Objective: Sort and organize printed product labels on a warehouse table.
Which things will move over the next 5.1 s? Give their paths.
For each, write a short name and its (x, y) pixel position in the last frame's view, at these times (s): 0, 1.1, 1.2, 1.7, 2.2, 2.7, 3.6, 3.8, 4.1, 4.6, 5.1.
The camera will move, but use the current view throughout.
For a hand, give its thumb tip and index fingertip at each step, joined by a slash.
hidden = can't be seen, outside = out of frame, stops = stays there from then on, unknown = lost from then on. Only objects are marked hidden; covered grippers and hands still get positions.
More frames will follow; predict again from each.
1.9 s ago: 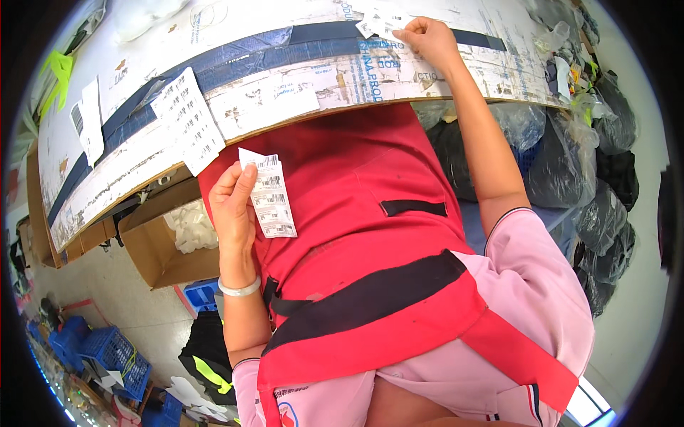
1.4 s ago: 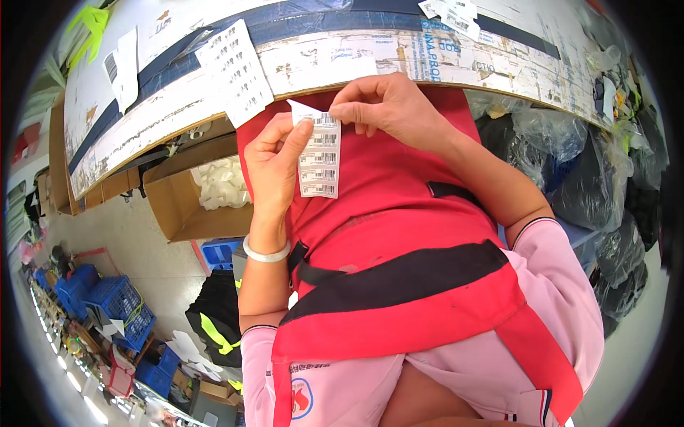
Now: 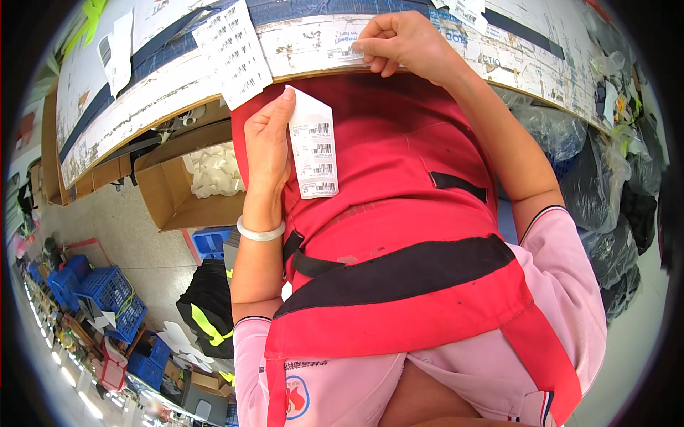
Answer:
white label backing strip: (313, 144) (309, 144) (308, 143) (311, 140) (326, 155) (341, 148) (326, 146) (327, 147) (326, 147) (328, 144) (316, 149)
small barcode label: (345, 52) (459, 8) (458, 7) hidden hidden hidden hidden hidden hidden hidden hidden
small barcode label: (312, 129) (307, 131) (306, 129) (310, 129) (313, 127) (325, 122) (343, 54) (344, 55) (343, 55) (347, 53) (455, 9)
small barcode label: (314, 149) (310, 151) (309, 150) (313, 149) (324, 148) (338, 141) (325, 143) (325, 144) (324, 143) (327, 142) (317, 149)
small barcode label: (316, 170) (314, 170) (313, 168) (316, 168) (330, 166) (348, 158) (332, 163) (332, 164) (332, 163) (335, 161) (328, 167)
small barcode label: (318, 188) (317, 187) (316, 186) (318, 185) (337, 184) (358, 175) (340, 181) (340, 182) (340, 181) (344, 179) (338, 185)
left hand: (287, 94)/(306, 99) (281, 93)/(305, 95) (277, 93)/(299, 94) (282, 93)/(297, 86) (324, 133)/(327, 122) (329, 123)/(335, 127) (308, 106)/(323, 108) (309, 108)/(324, 110) (309, 108)/(324, 110) (307, 106)/(324, 105) (305, 133)/(317, 119)
right hand: (356, 45)/(362, 49) (470, 10)/(474, 15) (465, 19)/(475, 24) (329, 135)/(333, 138) (337, 112)/(336, 110) (343, 109)/(342, 105) (355, 44)/(361, 49) (354, 44)/(360, 50) (352, 45)/(361, 52) (359, 43)/(365, 51) (463, 16)/(479, 15)

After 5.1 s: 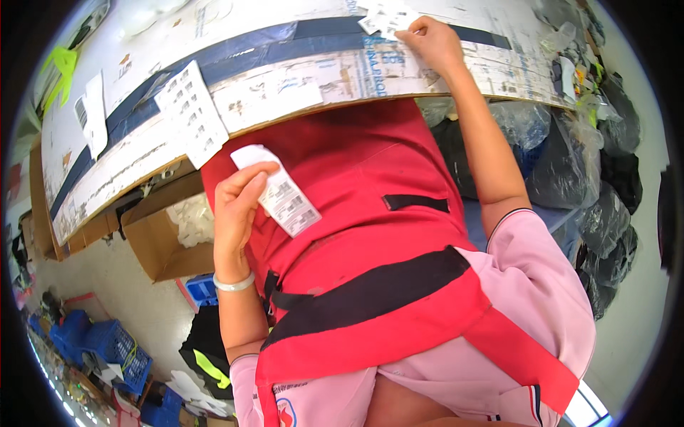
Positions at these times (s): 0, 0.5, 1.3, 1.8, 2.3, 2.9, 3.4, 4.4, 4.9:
white label backing strip: (278, 192) (278, 178) (281, 187) (282, 187) (283, 187) (276, 191) (283, 181) (275, 176) (276, 177)
small barcode label: (279, 192) (275, 167) (295, 95) (290, 99) (287, 100) (358, 36) hidden hidden hidden
small barcode label: (291, 207) (288, 186) (293, 203) (293, 202) (294, 202) (288, 208) (291, 187) (294, 99) (290, 99)
small barcode label: (302, 222) (299, 200) (303, 219) (304, 219) (303, 219) (300, 222) (303, 204) (295, 203) (295, 202)
left hand: (266, 179)/(274, 165) (274, 175)/(278, 160) (259, 158)/(283, 165) (267, 160)/(283, 164) (270, 163)/(284, 165) (254, 167)/(274, 170) (281, 178)/(284, 164) (255, 160)/(284, 166) (262, 162)/(284, 167)
right hand: (401, 33)/(417, 28) (289, 170)/(295, 173) (304, 86)/(308, 89) (297, 87)/(303, 90) (295, 89)/(302, 92) (377, 29)/(375, 34) (329, 121)/(331, 118) (304, 88)/(309, 91) (302, 82)/(307, 92)

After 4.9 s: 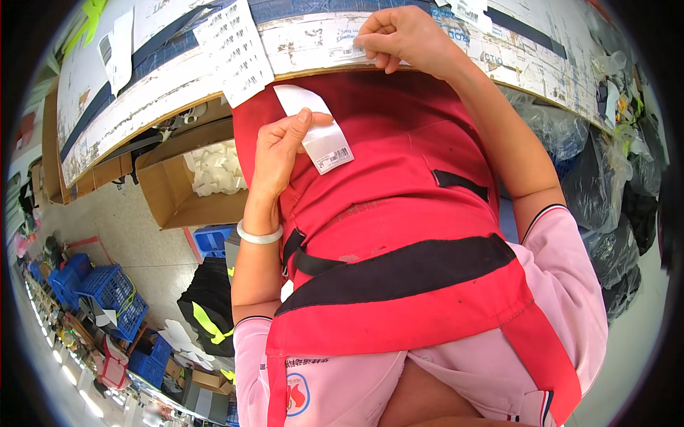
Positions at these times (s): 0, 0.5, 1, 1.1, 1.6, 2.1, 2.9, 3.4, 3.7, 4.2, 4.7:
small barcode label: (346, 51) (344, 49) (365, 47) (402, 18) hidden hidden hidden hidden hidden hidden hidden
small barcode label: (333, 160) (334, 160) (337, 156) (334, 158) (343, 140) (325, 129) (351, 55) (347, 53) (345, 52) (343, 53) (364, 62)
left hand: (305, 112)/(327, 122) (307, 113)/(328, 122) (309, 114)/(329, 119) (304, 117)/(321, 118) (325, 128)/(328, 112) (329, 130)/(331, 125) (300, 109)/(328, 124) (308, 111)/(328, 125) stops
right hand: (363, 37)/(367, 48) (361, 39)/(364, 47) (382, 35)/(383, 41) (424, 14)/(423, 19) (391, 69)/(395, 72) (343, 120)/(345, 126) (362, 37)/(366, 41) unknown

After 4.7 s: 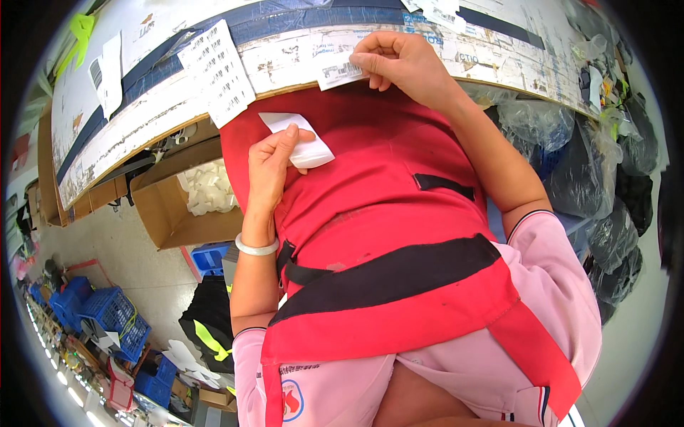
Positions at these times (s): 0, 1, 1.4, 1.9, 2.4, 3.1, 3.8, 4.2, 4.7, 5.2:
white label backing strip: (301, 142) (294, 155) (219, 185) hidden hidden hidden hidden hidden hidden hidden
white label backing strip: (228, 70) (228, 70) (228, 70) (228, 70) (220, 67) (223, 87) (254, 171) (274, 171) (280, 170) (289, 156)
small barcode label: (341, 73) (396, 41) (438, 14) hidden hidden hidden hidden hidden hidden hidden
small barcode label: hidden hidden hidden hidden hidden hidden (240, 132) (270, 131) (282, 134) (304, 91)
small barcode label: hidden hidden hidden hidden hidden hidden (251, 146) (277, 149) (286, 155) (305, 129)
left hand: (293, 128)/(313, 138) (298, 157)/(302, 153) (207, 180)/(209, 169) (216, 185)/(207, 181) (217, 152)/(217, 142) (224, 143)/(237, 135) (243, 127)/(251, 123) (277, 129)/(282, 126) (290, 135)/(290, 126) (300, 127)/(303, 123)
right hand: (356, 58)/(357, 61) (414, 36)/(410, 34) (434, 23)/(435, 14) (257, 113)/(239, 90) (238, 113)/(235, 104) (249, 137)/(247, 131) (275, 122)/(276, 125) (297, 115)/(294, 123) (299, 136)/(293, 144) (326, 82)/(324, 87)

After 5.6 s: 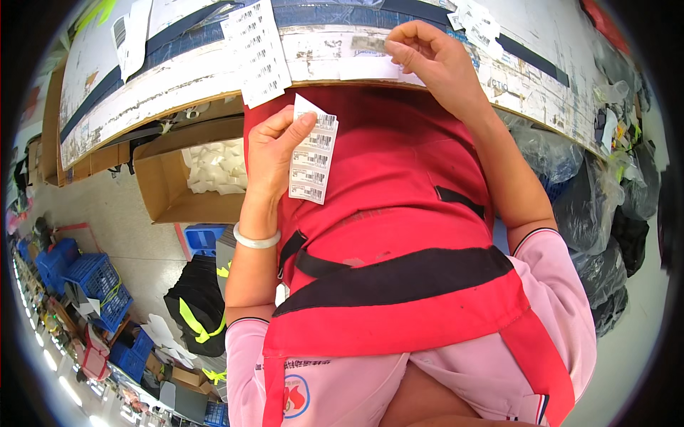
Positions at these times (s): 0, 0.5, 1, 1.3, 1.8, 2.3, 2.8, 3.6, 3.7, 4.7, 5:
small barcode label: (370, 44) (364, 58) (362, 66) (362, 67) (361, 67) (407, 45) (476, 34) hidden hidden hidden hidden
right hand: (392, 49)/(390, 46) (381, 53)/(382, 57) (373, 59)/(378, 65) (373, 59)/(377, 64) (372, 59)/(378, 66) (423, 45)/(418, 51) (479, 41)/(498, 43) (344, 91)/(338, 70) (342, 92)/(331, 64) (388, 76)/(381, 41) (391, 78)/(384, 46)

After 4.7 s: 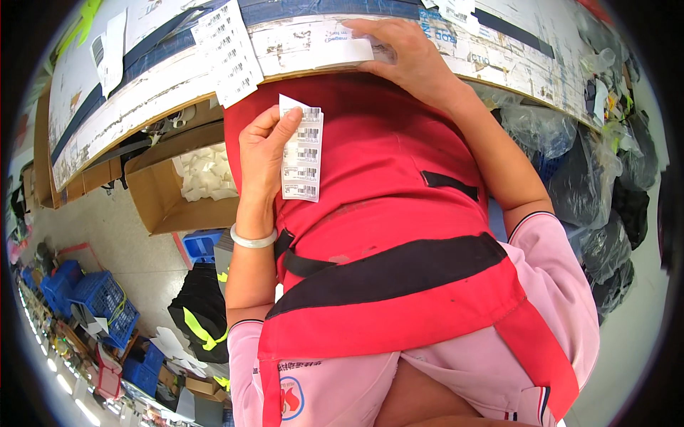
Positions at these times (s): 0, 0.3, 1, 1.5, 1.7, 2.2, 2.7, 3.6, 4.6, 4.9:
small barcode label: (307, 114) (309, 114) (310, 108) (325, 129) (337, 26) (336, 31) (346, 36) (336, 52) (377, 27) (447, 10)
left hand: (296, 111)/(301, 111) (298, 112)/(304, 112) (301, 108)/(306, 108) (271, 99)/(286, 104) (273, 100)/(290, 105) (275, 100)/(292, 107) (278, 102)/(294, 108) stops
right hand: (363, 61)/(351, 26) (366, 63)/(354, 31) (329, 106)/(327, 101) (329, 127)/(329, 118) (358, 59)/(358, 21) (342, 65)/(328, 27) (370, 28)/(370, 30) (348, 41)/(353, 46) (401, 18)/(400, 26) (455, 16)/(471, 24)

